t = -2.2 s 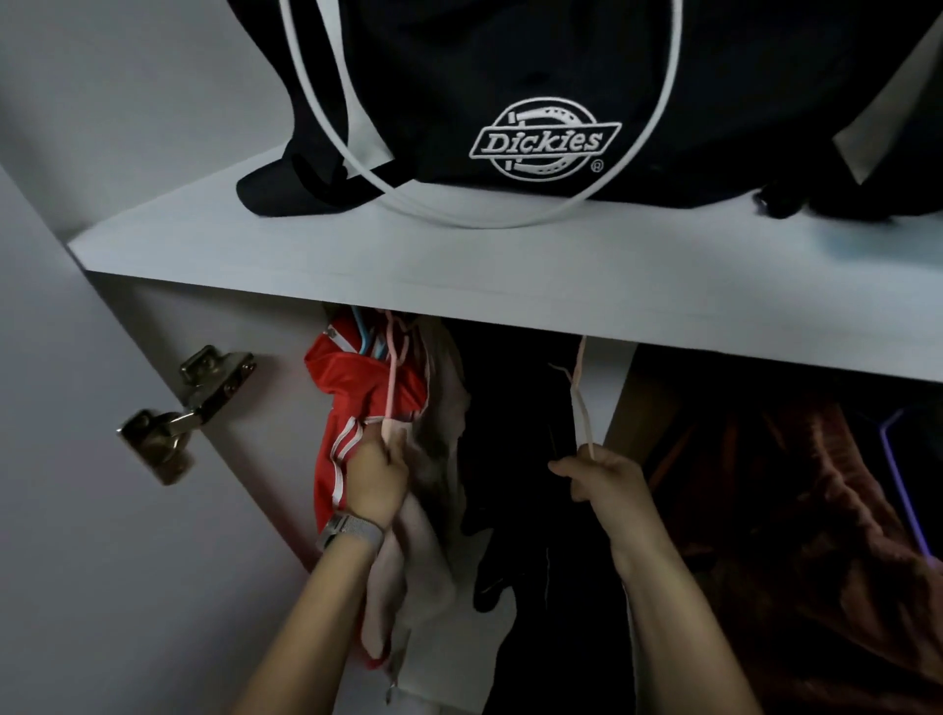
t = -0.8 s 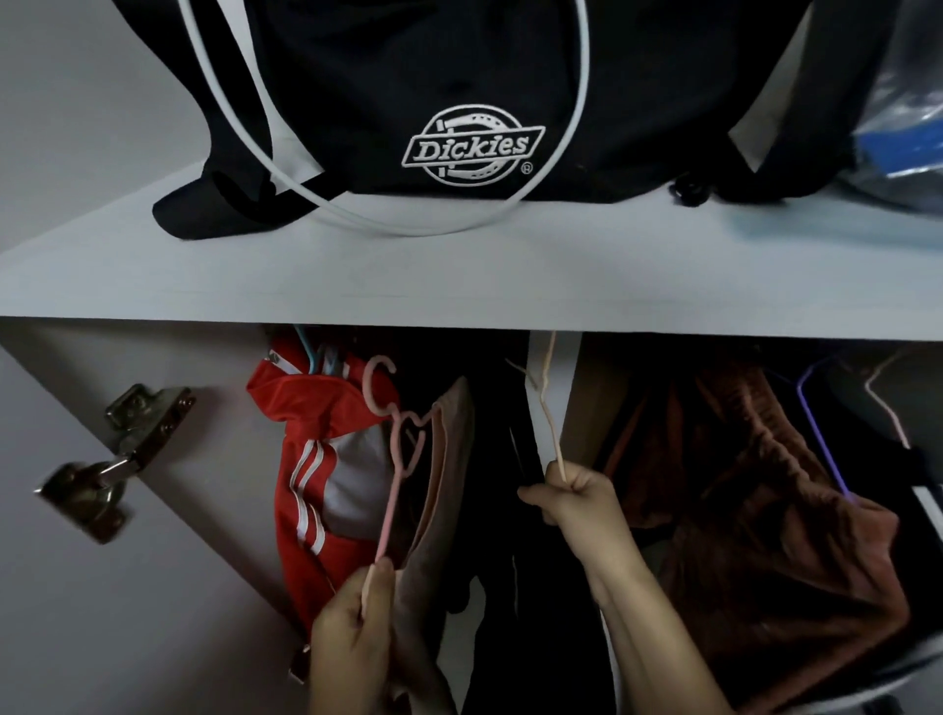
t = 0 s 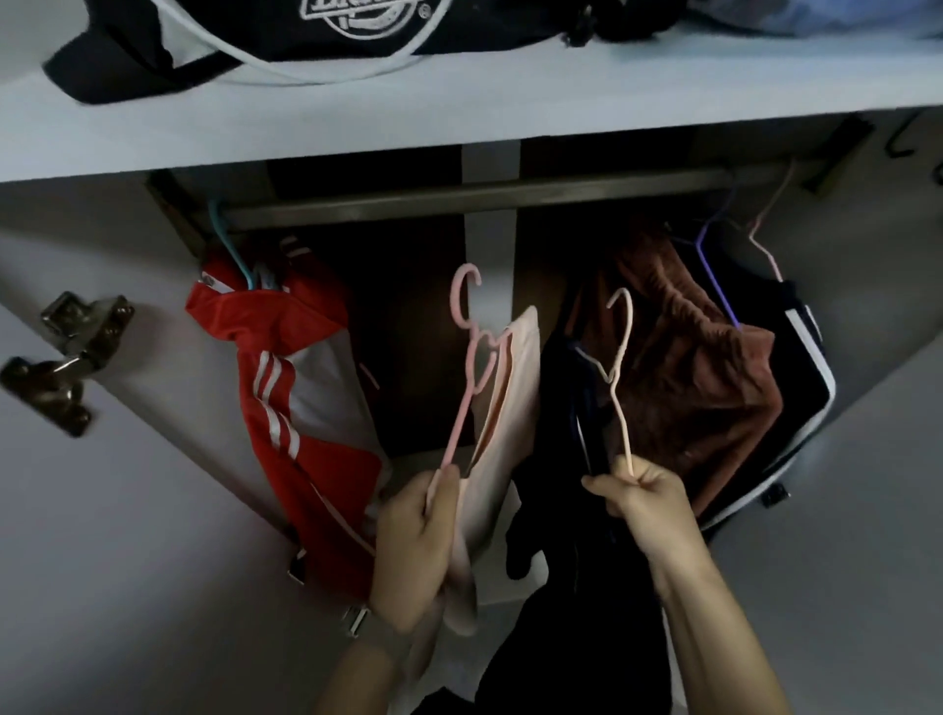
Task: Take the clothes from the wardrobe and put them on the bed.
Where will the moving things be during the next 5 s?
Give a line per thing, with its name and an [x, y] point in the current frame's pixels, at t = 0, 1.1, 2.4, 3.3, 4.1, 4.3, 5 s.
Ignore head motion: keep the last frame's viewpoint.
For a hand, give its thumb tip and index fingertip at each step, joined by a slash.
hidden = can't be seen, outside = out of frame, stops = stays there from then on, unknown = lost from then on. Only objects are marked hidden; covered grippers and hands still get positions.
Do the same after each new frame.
pink cat-print T-shirt on pink hanger: [483, 479] outside hidden hidden hidden hidden hidden
left hand: [452, 464]/[455, 511] outside unknown
right hand: [582, 481]/[635, 495] outside unknown

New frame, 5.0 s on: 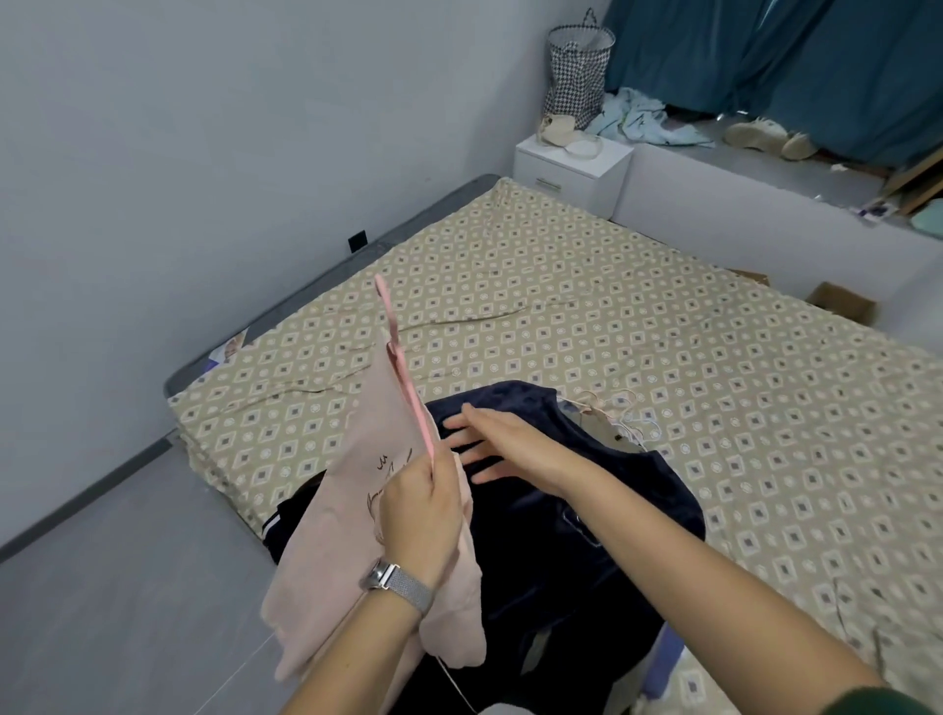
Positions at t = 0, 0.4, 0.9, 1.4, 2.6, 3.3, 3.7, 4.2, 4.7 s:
pink cat-print T-shirt on pink hanger: [361, 509] [379, 541] [378, 581] [343, 591] [426, 681] [512, 563] [508, 578] stops
left hand: [439, 439]/[436, 496] [452, 507]/[459, 522] [218, 422]/[240, 430] [140, 416]/[146, 461] [344, 463]/[301, 489] [475, 419]/[487, 414] [468, 446]/[471, 447] [456, 484]/[460, 475] [283, 593]/[284, 583]
right hand: [458, 410]/[441, 429] [419, 443]/[414, 451] [416, 494]/[388, 492] [478, 597]/[509, 632] [629, 687]/[633, 698] [658, 455]/[652, 470] [646, 498]/[647, 477] [572, 501]/[564, 507] [465, 548]/[461, 521]

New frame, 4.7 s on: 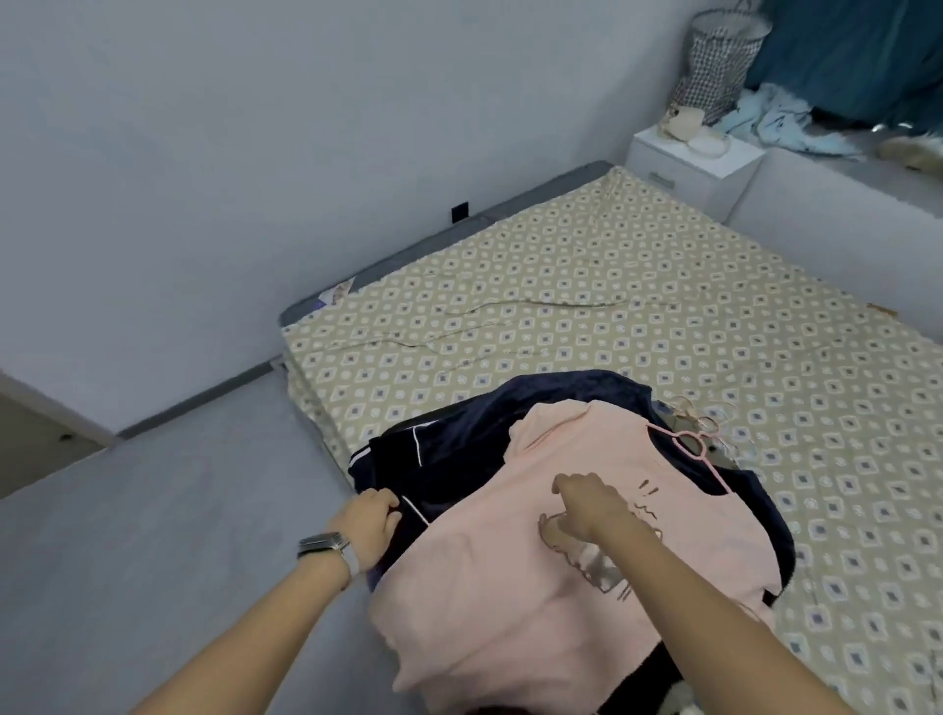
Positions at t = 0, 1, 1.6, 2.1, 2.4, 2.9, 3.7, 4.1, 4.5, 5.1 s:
left hand: [397, 508]/[395, 501] outside unknown
right hand: [564, 512]/[559, 487] outside unknown

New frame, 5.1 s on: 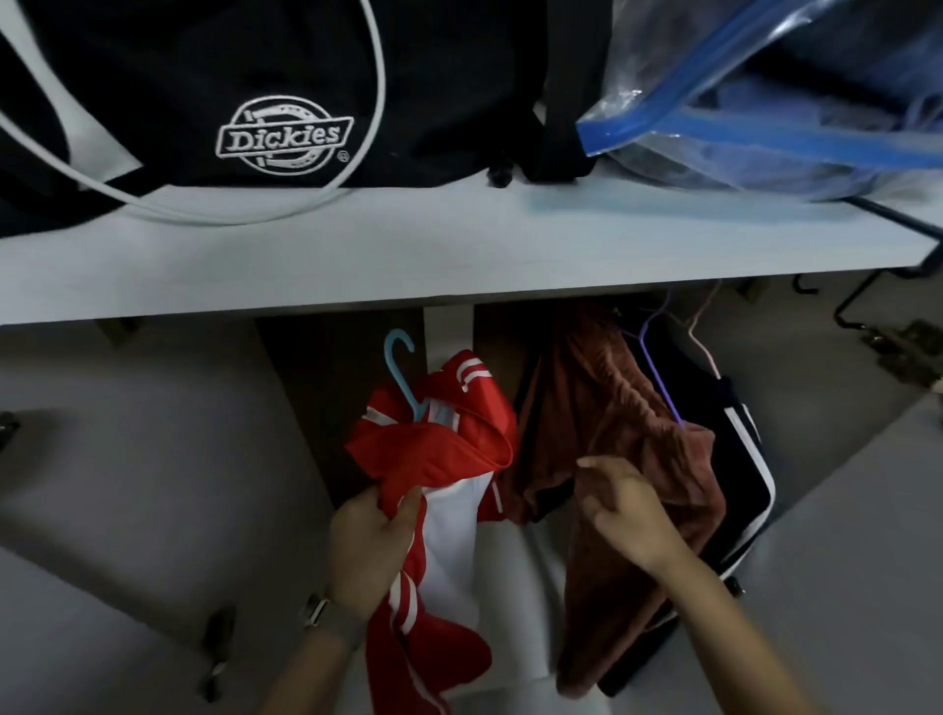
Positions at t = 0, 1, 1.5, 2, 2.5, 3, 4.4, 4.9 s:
red and white jacket on blue hanger: [439, 523] [416, 530] [364, 545] [350, 560] [360, 590] [411, 609] outside outside
rust-brown pants on purple hanger: [626, 450] [595, 480] [597, 495] [585, 506] [591, 565] [662, 674] hidden hidden
left hand: [417, 482]/[416, 503] [403, 489]/[390, 541] [344, 501]/[325, 559] [333, 522]/[318, 580] [347, 584]/[334, 652] [406, 615]/[391, 647] unknown
right hand: [583, 499]/[578, 465] [623, 397]/[616, 416] [625, 376]/[626, 418] [614, 457]/[640, 490] [627, 523]/[663, 560] [745, 672]/outside unknown

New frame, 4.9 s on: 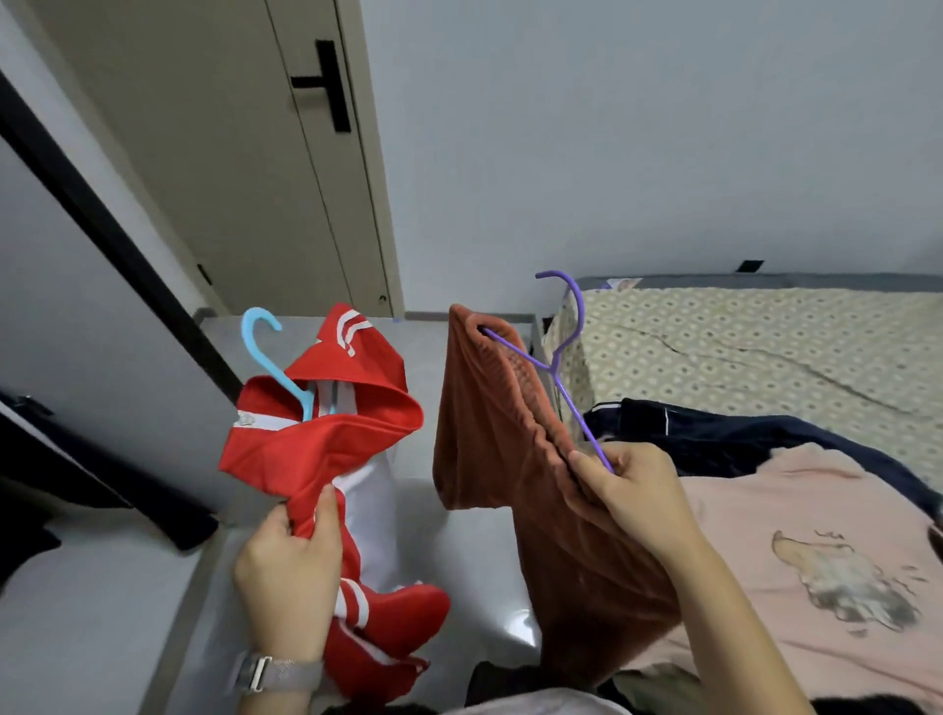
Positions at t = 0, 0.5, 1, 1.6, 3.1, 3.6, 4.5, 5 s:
red and white jacket on blue hanger: [354, 509] [472, 440] [533, 379] [644, 376] [858, 442] [849, 443] [809, 447] [797, 408]
rust-brown pants on purple hanger: [545, 494] [663, 481] [696, 409] [871, 440] [923, 646] stops
left hand: [337, 482]/[330, 528] [451, 401]/[441, 427] [539, 347]/[523, 378] [651, 339]/[635, 368] outside/[937, 468] outside [815, 307]/[769, 318] [829, 260]/[788, 282]
right hand: [566, 454]/[599, 490] [691, 437]/[709, 482] [764, 390]/[773, 433] outside outside [940, 444]/outside outside outside

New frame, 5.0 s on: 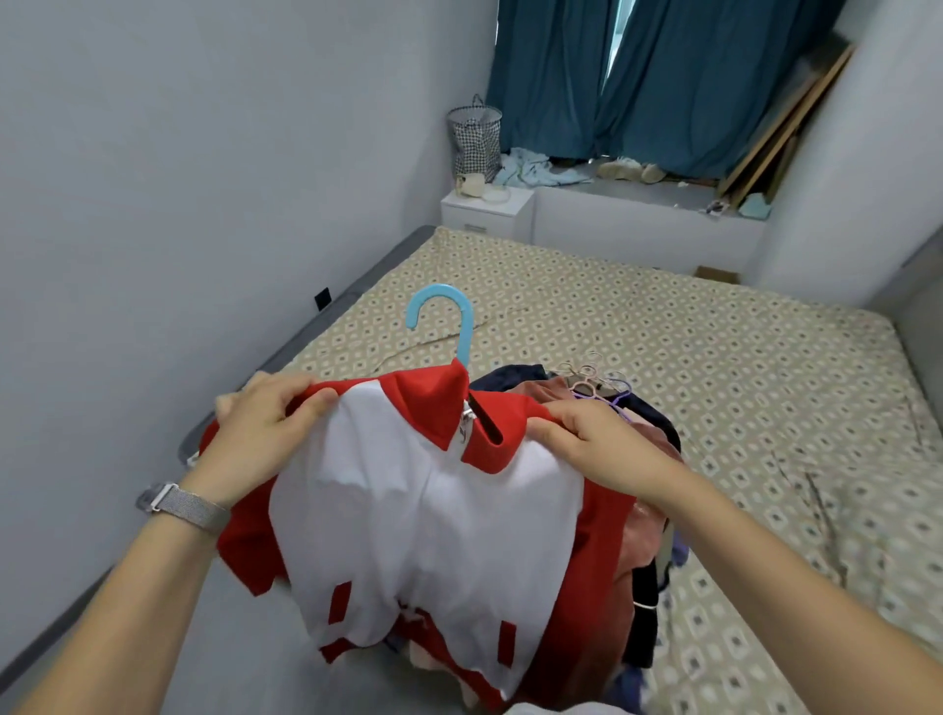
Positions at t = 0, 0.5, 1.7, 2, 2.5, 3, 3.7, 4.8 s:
red and white jacket on blue hanger: [435, 531] [545, 528] [586, 447] [575, 463] [536, 476] [536, 476] hidden hidden
left hand: [325, 388]/[324, 403] [459, 399]/[444, 413] [514, 379]/[511, 377] [506, 398]/[502, 394] [458, 442]/[449, 429] outside unknown
right hand: [523, 419]/[562, 445] [646, 418]/[669, 451] [649, 391]/[643, 391] [645, 423]/[642, 410] [594, 428]/[583, 411] [362, 608]/[325, 561] unknown

